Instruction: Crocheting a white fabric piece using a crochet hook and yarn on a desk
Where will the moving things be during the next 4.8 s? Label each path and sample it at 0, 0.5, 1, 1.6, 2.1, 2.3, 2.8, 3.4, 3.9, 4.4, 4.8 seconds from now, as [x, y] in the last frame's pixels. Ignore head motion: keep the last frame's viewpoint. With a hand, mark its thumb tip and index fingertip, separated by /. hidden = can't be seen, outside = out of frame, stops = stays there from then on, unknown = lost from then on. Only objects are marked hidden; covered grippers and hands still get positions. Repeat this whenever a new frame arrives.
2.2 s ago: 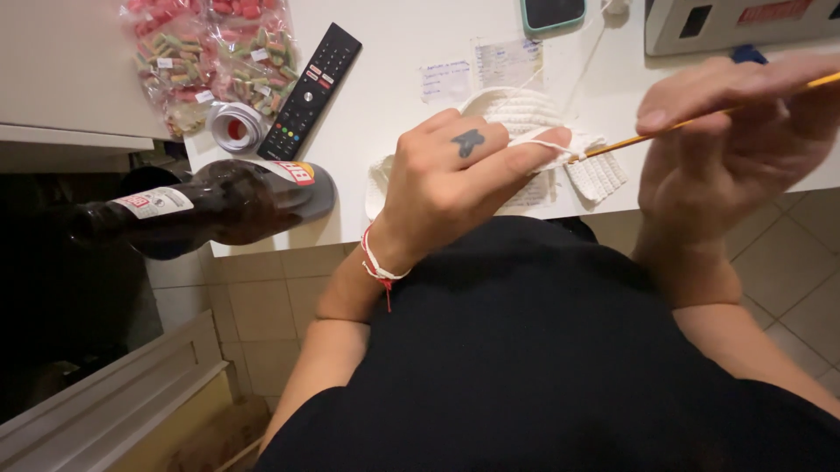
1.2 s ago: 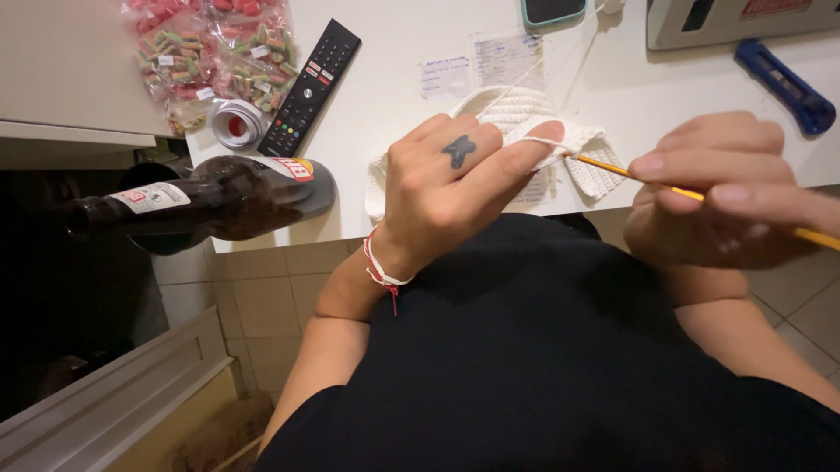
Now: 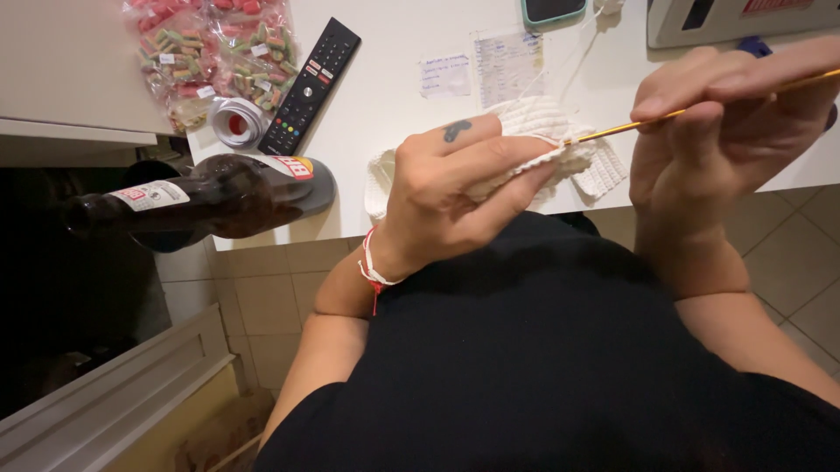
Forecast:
gold crochet hook: [702, 110] [676, 96] [635, 194] [679, 130] [710, 131] [711, 165] [683, 167] [682, 175] [682, 190] [667, 156] [584, 192]
white crocheted fabric: [541, 142] [542, 145] [530, 130] [538, 187] [533, 198] [534, 185] [534, 183] [534, 179] [534, 157] [535, 143] [522, 128]
left hand: [547, 167]/[554, 151] [549, 176]/[556, 154] [554, 149]/[550, 138] [548, 196]/[552, 187] [532, 205]/[537, 208] [531, 187]/[539, 187] [534, 185]/[546, 182] [535, 183]/[540, 179] [529, 179]/[542, 164] [545, 170]/[547, 147] [549, 150]/[549, 131]
right hand: [699, 107]/[723, 92] [683, 91]/[687, 81] [609, 185]/[649, 196] [668, 137]/[700, 112] [736, 128]/[744, 108] [735, 161]/[750, 144] [691, 168]/[718, 155] [684, 170]/[719, 170] [667, 193]/[705, 184] [653, 154]/[695, 141] [570, 190]/[592, 207]

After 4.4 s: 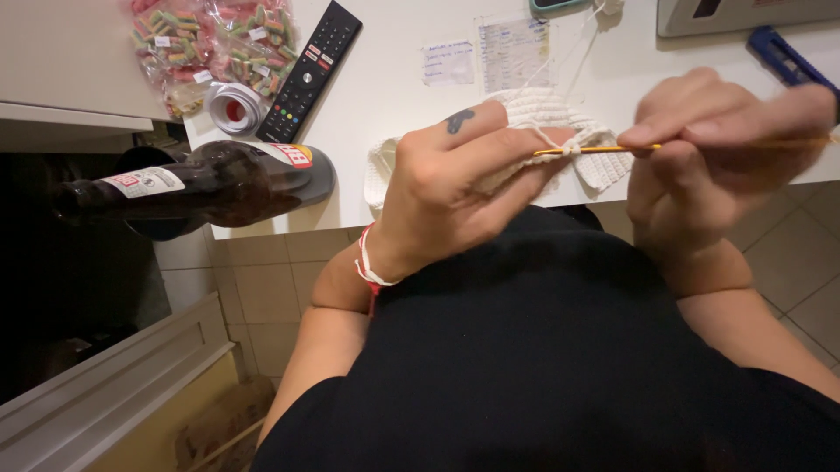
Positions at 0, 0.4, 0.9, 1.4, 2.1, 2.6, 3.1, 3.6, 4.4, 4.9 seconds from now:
gold crochet hook: [680, 147] [591, 184] [673, 117] [676, 114] [690, 120] [702, 159] [631, 221] [679, 124] [668, 153] [673, 125]
white crocheted fabric: [541, 131] [528, 115] [543, 158] [510, 196] [542, 128] [540, 125] [542, 125] [551, 148] [538, 118] [553, 155]
small white yarn ball: [609, 4] [609, 4] [609, 4] [609, 4] [609, 4] [609, 4] [609, 4] [609, 4] [597, 13] [585, 21]
left hand: [551, 160]/[554, 136] [555, 139]/[557, 119] [559, 188]/[564, 176] [535, 220]/[530, 222] [550, 161]/[562, 134] [554, 148]/[561, 127] [556, 152]/[549, 137] [567, 167]/[569, 139] [557, 123]/[542, 115] [561, 178]/[571, 154]
right hand: [665, 144]/[710, 131] [576, 181]/[599, 199] [660, 121]/[697, 97] [663, 123]/[691, 93] [688, 112]/[729, 93] [692, 150]/[740, 152] [607, 214]/[659, 241] [668, 127]/[710, 107] [648, 154]/[700, 160] [654, 129]/[694, 112]

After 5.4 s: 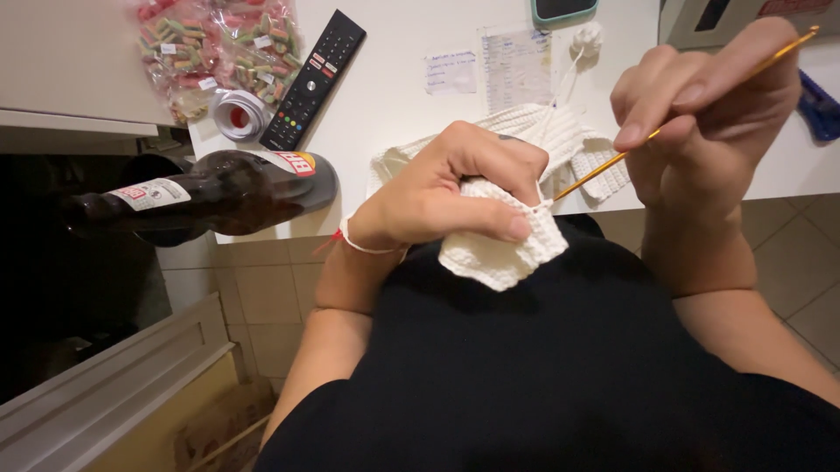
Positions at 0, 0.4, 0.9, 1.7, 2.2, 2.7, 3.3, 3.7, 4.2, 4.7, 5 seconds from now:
gold crochet hook: [676, 119] [614, 121] [613, 131] [726, 162] [713, 205] [640, 181] [707, 114] [682, 154] [650, 154] [680, 124] [677, 130]
white crocheted fabric: [514, 203] [548, 163] [544, 165] [536, 138] [537, 138] [546, 138] [545, 152] [537, 132] [544, 136] [513, 205] [497, 208]
left hand: [535, 231]/[528, 230] [558, 181]/[539, 179] [556, 186]/[539, 159] [537, 140]/[568, 135] [565, 142]/[554, 148] [559, 177]/[570, 136] [544, 176]/[545, 164] [544, 148]/[551, 126] [549, 169]/[563, 128] [522, 214]/[521, 216] [508, 218]/[515, 226]
right hand: [671, 131]/[699, 97] [624, 115]/[644, 108] [595, 138]/[620, 131] [749, 171]/[774, 146] [709, 211]/[754, 208] [631, 193]/[657, 178] [709, 108]/[733, 90] [676, 153]/[722, 138] [643, 168]/[674, 150] [671, 128]/[696, 103] [668, 139]/[693, 110]

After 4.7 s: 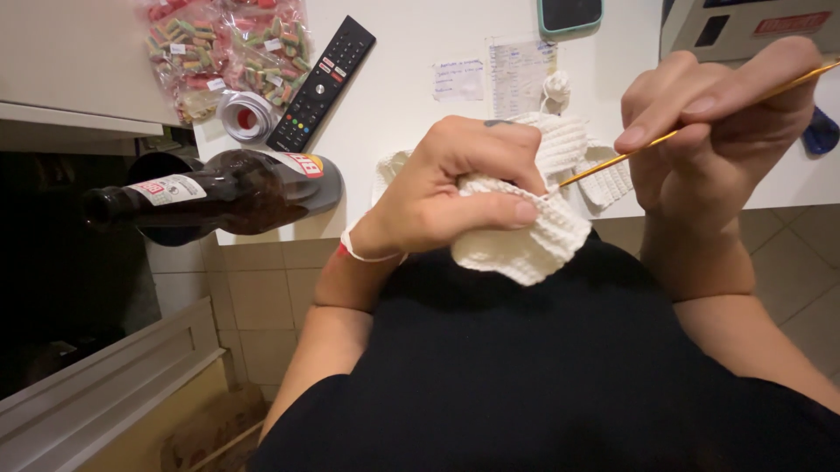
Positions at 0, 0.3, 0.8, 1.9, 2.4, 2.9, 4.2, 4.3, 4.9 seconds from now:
gold crochet hook: [693, 127] [690, 133] [643, 123] [726, 167] [718, 194] [640, 221] [685, 163] [663, 199] [703, 130]
white crocheted fabric: [532, 203] [516, 205] [565, 158] [557, 139] [563, 139] [558, 137] [551, 130] [551, 130] [575, 187]
left hand: [542, 211]/[538, 214] [528, 214]/[532, 224] [560, 172]/[565, 157] [578, 138]/[575, 143] [583, 131]/[575, 141] [577, 145]/[556, 155] [563, 144]/[561, 135] [568, 144]/[561, 137] [571, 199]/[568, 194]
right hand: [686, 130]/[708, 108] [682, 140]/[705, 114] [645, 113]/[660, 112] [761, 175]/[779, 149] [738, 206]/[767, 194] [625, 235]/[662, 241] [675, 170]/[716, 162] [636, 200]/[658, 200] [698, 138]/[723, 115]

